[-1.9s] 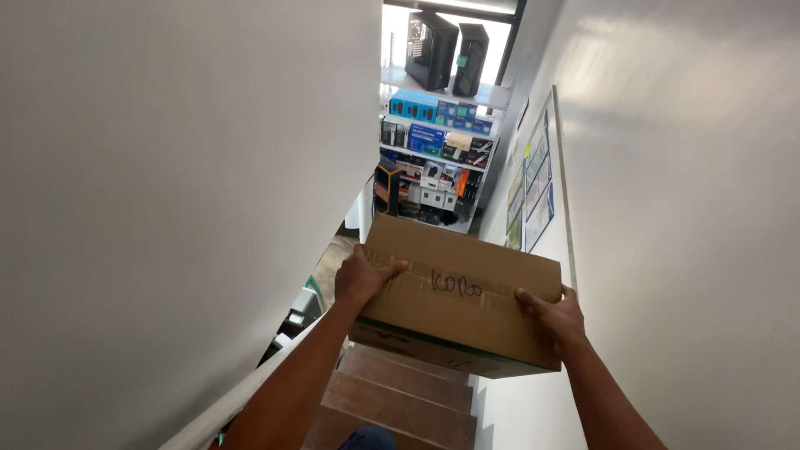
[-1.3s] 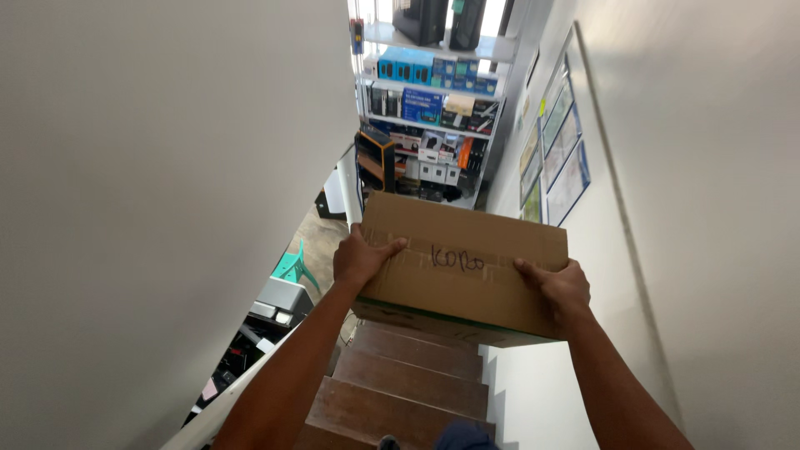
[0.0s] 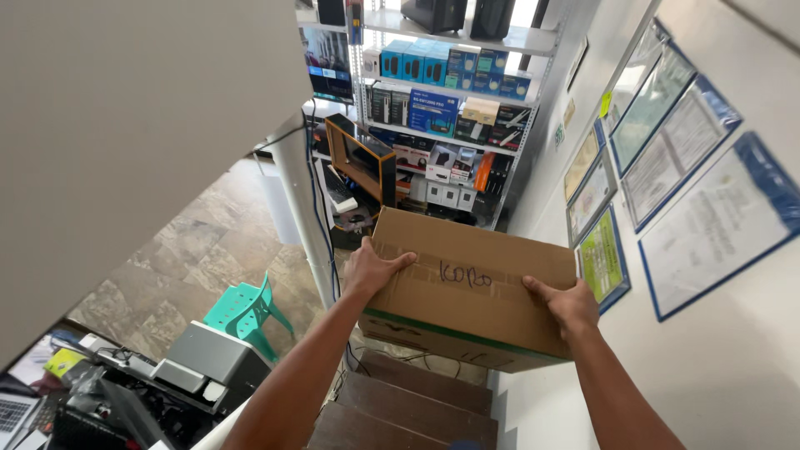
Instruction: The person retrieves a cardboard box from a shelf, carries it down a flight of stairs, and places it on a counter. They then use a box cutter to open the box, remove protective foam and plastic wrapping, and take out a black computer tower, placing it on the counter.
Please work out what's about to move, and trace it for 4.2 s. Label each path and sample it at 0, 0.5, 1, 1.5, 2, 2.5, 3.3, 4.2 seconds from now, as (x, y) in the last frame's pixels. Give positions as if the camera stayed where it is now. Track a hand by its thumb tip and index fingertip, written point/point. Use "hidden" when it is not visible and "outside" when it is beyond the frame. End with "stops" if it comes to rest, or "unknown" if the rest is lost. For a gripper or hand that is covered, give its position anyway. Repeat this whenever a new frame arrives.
taped cardboard box with green stripe: (468, 288) (440, 252) (433, 237) (422, 230) (403, 219) (351, 209) (249, 202) (120, 199)
left hand: (414, 256)/(372, 240) (399, 233)/(365, 225) (399, 225)/(369, 220) (393, 217)/(370, 212) (379, 215)/(358, 216) (330, 210)/(312, 218) (230, 207)/(213, 223) (95, 208)/(79, 225)
right hand: (523, 279)/(552, 282) (482, 245)/(503, 247) (467, 233)/(483, 237) (449, 222)/(465, 223) (426, 213)/(436, 212) (362, 196)/(366, 196) (253, 184)/(261, 176) (121, 181)/(130, 175)

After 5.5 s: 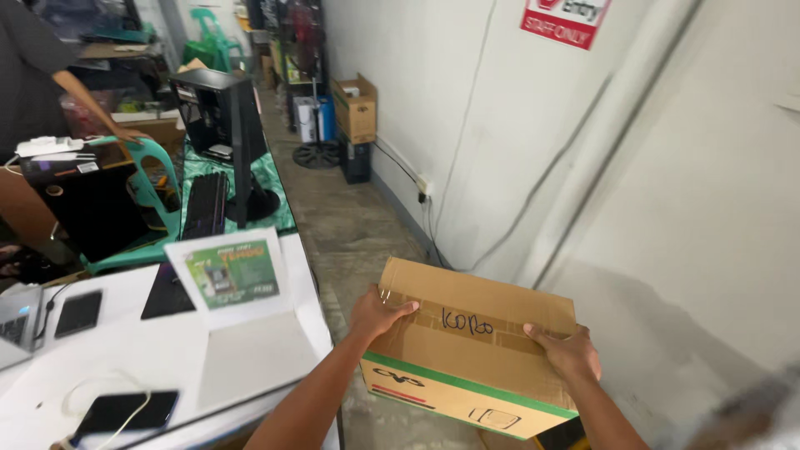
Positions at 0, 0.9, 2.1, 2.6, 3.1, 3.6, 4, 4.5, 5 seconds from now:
taped cardboard box with green stripe: (469, 344) (384, 158) (307, 78) (272, 70) (227, 60) (182, 56) (139, 51) (88, 40) (63, 24)
left hand: (420, 306)/(384, 292) (355, 147)/(327, 152) (286, 62)/(267, 69) (251, 53)/(238, 63) (205, 51)/(193, 62) (159, 52)/(147, 63) (114, 47)/(101, 57) (61, 40)/(46, 49) (35, 20)/(22, 26)
right hand: (524, 328)/(573, 331) (408, 145)/(424, 147) (326, 75)/(333, 79) (291, 67)/(295, 73) (239, 56)/(245, 59) (189, 49)/(192, 51) (148, 45)/(153, 47) (97, 29)/(105, 31) (82, 14)/(94, 19)

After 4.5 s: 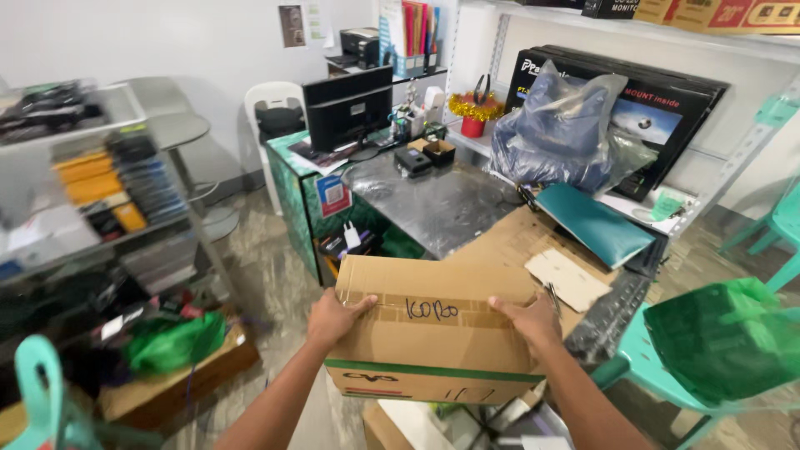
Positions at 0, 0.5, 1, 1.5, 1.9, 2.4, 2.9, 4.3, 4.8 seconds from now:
taped cardboard box with green stripe: (432, 328) (450, 222) (474, 221) (473, 217) (446, 220) (370, 230) (380, 279) (387, 271) (387, 271)
large flattened cardboard sheet: (525, 256) (525, 256) (525, 256) (525, 256) (525, 256) (525, 256) (525, 256) (475, 250) (456, 232)
small beige cardboard piece: (568, 279) (568, 279) (568, 279) (568, 279) (568, 279) (568, 279) (568, 279) (524, 270) (544, 287)
slim metal box cutter: (551, 295) (551, 295) (551, 295) (551, 295) (551, 295) (551, 295) (551, 295) (493, 221) (522, 238)
left hand: (376, 299)/(341, 296) (409, 204)/(391, 199) (445, 196)/(437, 186) (450, 187)/(448, 179) (426, 193)/(432, 182) (356, 204)/(367, 192) (366, 259)/(375, 239) (424, 247)/(422, 253) (399, 208)/(400, 220)
right hand: (490, 300)/(520, 293) (517, 215)/(539, 226) (545, 234)/(575, 251) (541, 230)/(587, 256) (520, 254)/(544, 298) (435, 286)/(449, 328) (425, 323)/(444, 357) (497, 283)/(506, 279) (533, 308)/(537, 306)

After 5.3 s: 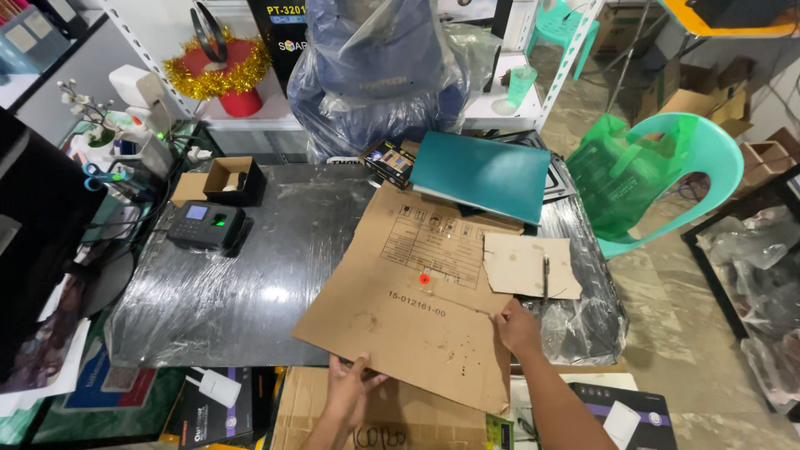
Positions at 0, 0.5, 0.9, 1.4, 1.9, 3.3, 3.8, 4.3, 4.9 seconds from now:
large flattened cardboard sheet: (415, 290) (382, 288) (340, 288) (328, 282) (323, 275) (343, 284) (336, 282) (340, 297) (337, 299)
teal folder: (480, 177) (480, 177) (480, 177) (480, 177) (480, 177) (480, 177) (480, 177) (480, 177) (501, 234)
small beige cardboard piece: (530, 266) (530, 266) (530, 266) (530, 266) (530, 266) (541, 316) (535, 320) stops
left hand: (365, 355)/(349, 338) (300, 333)/(298, 321) (232, 296)/(235, 284) (228, 241)/(236, 233) (244, 313)/(236, 276) (241, 341)/(222, 306) (253, 331)/(223, 291) (254, 347)/(220, 303) (241, 354)/(215, 310)
right hand: (494, 314)/(507, 312) (504, 293)/(500, 296) (453, 295)/(454, 296) (419, 337)/(420, 337) (444, 318)/(447, 322) (492, 323)/(519, 309) (414, 366)/(438, 316) (426, 358)/(434, 342) (484, 266)/(479, 267)

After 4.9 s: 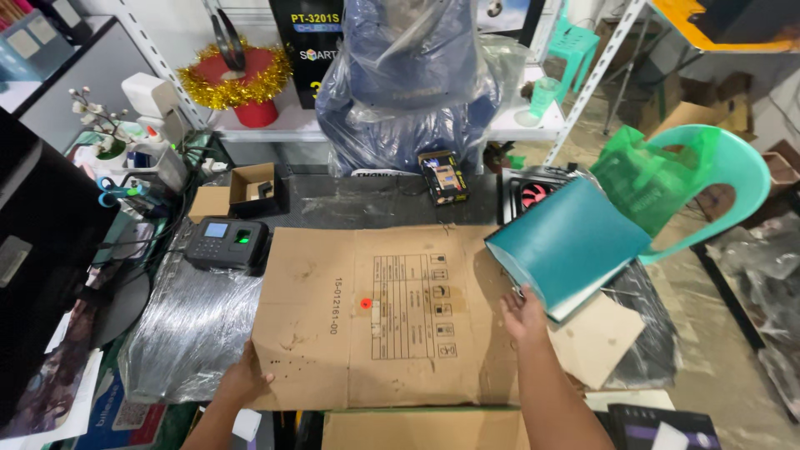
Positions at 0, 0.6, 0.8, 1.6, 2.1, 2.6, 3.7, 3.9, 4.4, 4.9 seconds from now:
taped cardboard box with green stripe: (422, 431) (422, 431) (422, 431) outside outside outside (369, 282) (371, 283) (364, 271) (384, 282)
large flattened cardboard sheet: (390, 315) (396, 315) (395, 316) (466, 312) stops
teal folder: (566, 247) (581, 231) (581, 225) (573, 218) stops
left hand: (278, 373)/(248, 326) (278, 376)/(250, 332) (271, 374)/(245, 329) (368, 384)/(349, 363) (344, 433)/(318, 441) (281, 434)/(259, 430) (341, 407)/(238, 372) (349, 407)/(290, 342) (383, 391)/(312, 344) (379, 365)/(370, 333)
right hand: (526, 279)/(518, 280) (543, 276)/(543, 269) (544, 273)/(544, 264) (489, 400)/(496, 374) (505, 431)/(519, 447) (576, 442)/outside (394, 231)/(426, 187) (405, 246)/(436, 214) (377, 277)/(393, 241) (399, 370)/(409, 329)

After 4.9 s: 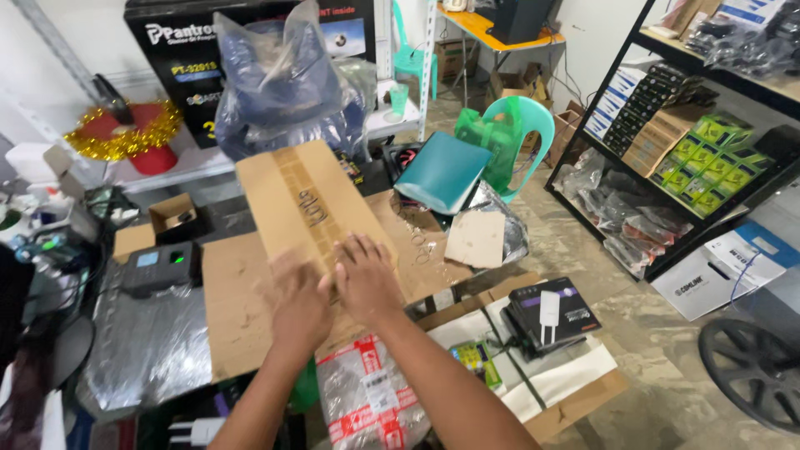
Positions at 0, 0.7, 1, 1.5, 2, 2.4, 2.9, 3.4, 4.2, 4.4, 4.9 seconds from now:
taped cardboard box with green stripe: (312, 225) (298, 239) (292, 251) (287, 254) (303, 248) (318, 240) (328, 226) (325, 226) (325, 231) stops
small beige cardboard piece: (475, 239) (475, 239) (471, 232) (445, 222) stops
slim metal box cutter: hidden hidden hidden (474, 224) (397, 192) (311, 155) (306, 148) (295, 146) (295, 145) (294, 155) (298, 164)
left hand: (327, 285)/(314, 270) (332, 219)/(307, 196) (316, 185)/(283, 170) (307, 178)/(272, 166) (306, 177)/(277, 165) (286, 180)/(275, 171) (286, 173)/(269, 158) stops
right hand: (339, 270)/(339, 244) (385, 319)/(372, 302) (460, 270)/(461, 268) (453, 224)/(463, 228) (411, 168)/(405, 154) (324, 157)/(315, 158) (314, 146)/(304, 144) (308, 132)/(301, 141) (308, 153)/(302, 147) (296, 158)/(287, 154) (301, 163)/(298, 163)

